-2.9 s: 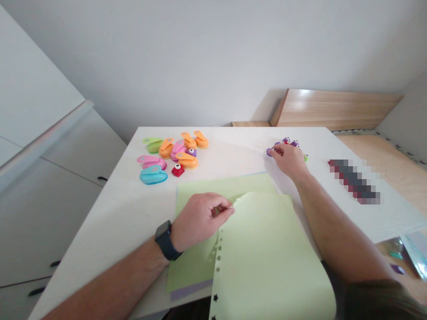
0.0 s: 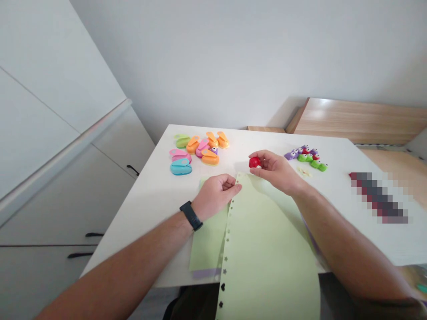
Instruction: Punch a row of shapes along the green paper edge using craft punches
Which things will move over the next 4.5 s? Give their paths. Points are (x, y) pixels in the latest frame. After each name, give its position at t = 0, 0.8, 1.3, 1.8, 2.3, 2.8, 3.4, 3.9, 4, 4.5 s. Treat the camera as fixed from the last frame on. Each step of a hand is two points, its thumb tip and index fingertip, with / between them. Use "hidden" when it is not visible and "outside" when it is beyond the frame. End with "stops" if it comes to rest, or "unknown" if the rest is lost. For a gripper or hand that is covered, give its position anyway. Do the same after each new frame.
light green paper sheet with punched edge: (267, 247) (268, 248) (268, 250) (270, 253) (269, 256) stops
small red punch with eyes: (255, 163) (254, 169) (255, 170) (256, 171) (255, 173) (253, 174) stops
right hand: (252, 170)/(251, 159) (253, 174)/(252, 168) (254, 176)/(252, 170) (253, 178)/(254, 170) (253, 180)/(253, 171) (251, 184)/(248, 172) (254, 184)/(248, 176) (254, 185)/(249, 178) stops

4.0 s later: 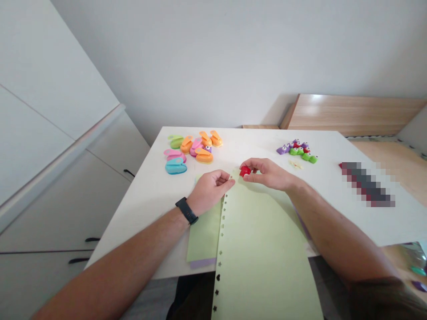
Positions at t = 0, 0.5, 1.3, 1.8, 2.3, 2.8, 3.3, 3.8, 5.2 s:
light green paper sheet with punched edge: (263, 246) (261, 244) (261, 243) (260, 239) (263, 237) (264, 243) (264, 249) (262, 244) (261, 232)
small red punch with eyes: (246, 171) (247, 171) (246, 171) (245, 169) (245, 170) (243, 173) (242, 175) (244, 171) (285, 157)
left hand: (236, 184)/(232, 183) (235, 182)/(232, 183) (236, 183)/(233, 184) (236, 182)/(233, 185) (243, 184)/(237, 185) (244, 185)/(238, 183) (243, 186)/(237, 184) (238, 179)/(234, 183) (232, 176)/(227, 184)
right hand: (246, 178)/(241, 172) (246, 178)/(242, 172) (245, 179)/(243, 174) (244, 179)/(242, 175) (243, 181)/(240, 177) (244, 183)/(239, 180) (242, 184)/(237, 180) (242, 179)/(240, 174) (283, 154)/(284, 161)

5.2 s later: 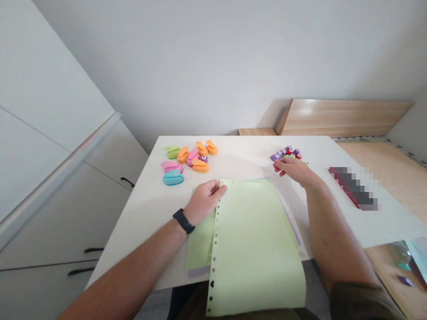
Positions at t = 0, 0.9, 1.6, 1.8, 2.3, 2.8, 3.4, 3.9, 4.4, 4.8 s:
light green paper sheet with punched edge: (255, 242) (255, 240) (253, 238) (255, 239) (255, 239) (255, 236) (251, 235) (249, 235) (249, 234) (250, 239)
small red punch with eyes: (277, 166) (268, 160) (268, 162) (270, 162) (271, 162) (269, 159) stops
small purple punch with eyes: (204, 159) (204, 159) (204, 159) (204, 159) (204, 159) (204, 159) (204, 159) (206, 157) (214, 156) (235, 169)
right hand: (276, 163)/(277, 169) (265, 161)/(265, 162) (267, 166)/(270, 160) (271, 164)/(270, 162) (273, 161)/(273, 160) (270, 160)/(268, 160) (244, 168)/(243, 164) (203, 159)/(205, 156) (215, 155)/(217, 156) (236, 170)/(237, 167)

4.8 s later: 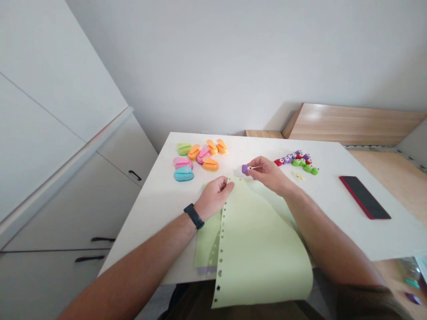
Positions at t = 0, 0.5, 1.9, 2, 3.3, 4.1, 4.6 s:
small purple punch with eyes: (246, 169) (249, 174) (248, 177) (248, 179) stops
right hand: (248, 170)/(248, 167) (251, 181)/(246, 170) (250, 181)/(244, 173) (250, 183)/(243, 174) (248, 187)/(243, 180) stops

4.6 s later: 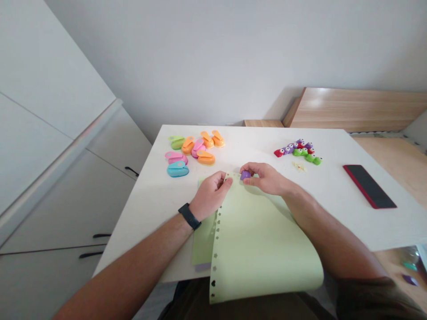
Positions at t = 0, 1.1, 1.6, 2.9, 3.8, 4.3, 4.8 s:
light green paper sheet with punched edge: (260, 235) (258, 237) (258, 237) (260, 237) (259, 239) (261, 242) (253, 245)
small purple punch with eyes: (246, 175) (250, 166) (259, 162) (285, 155) (275, 156) stops
right hand: (245, 181)/(241, 176) (251, 171)/(246, 166) (262, 159)/(255, 162) (281, 152)/(283, 157) (276, 153)/(279, 155) (249, 157)/(252, 153) (204, 159)/(207, 155)

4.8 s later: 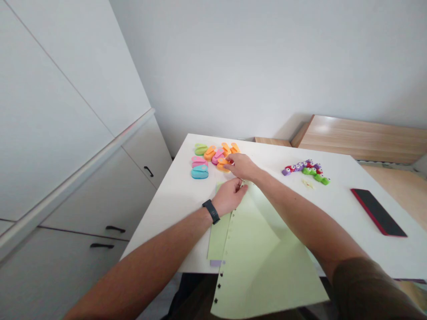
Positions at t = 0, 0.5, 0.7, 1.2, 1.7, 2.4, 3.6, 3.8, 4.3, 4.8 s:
orange lever craft punch: (224, 164) (255, 164) (266, 173) (274, 172) (274, 177) (269, 181) (266, 188) stops
left hand: (248, 186)/(243, 192) (247, 186)/(246, 190) (248, 186)/(245, 192) (250, 186)/(244, 192) (250, 186)/(245, 192) (250, 187)/(246, 193) (253, 188)/(249, 191) (252, 187)/(249, 192) (252, 189)/(249, 188) (248, 189)/(250, 182)
right hand: (224, 166)/(226, 163) (258, 164)/(260, 162) (272, 173)/(272, 169) (277, 177)/(276, 165) (276, 167)/(267, 171) (269, 171)/(266, 175) (262, 177)/(264, 183) (262, 178)/(263, 184) (261, 175)/(264, 187) (269, 177)/(270, 183)

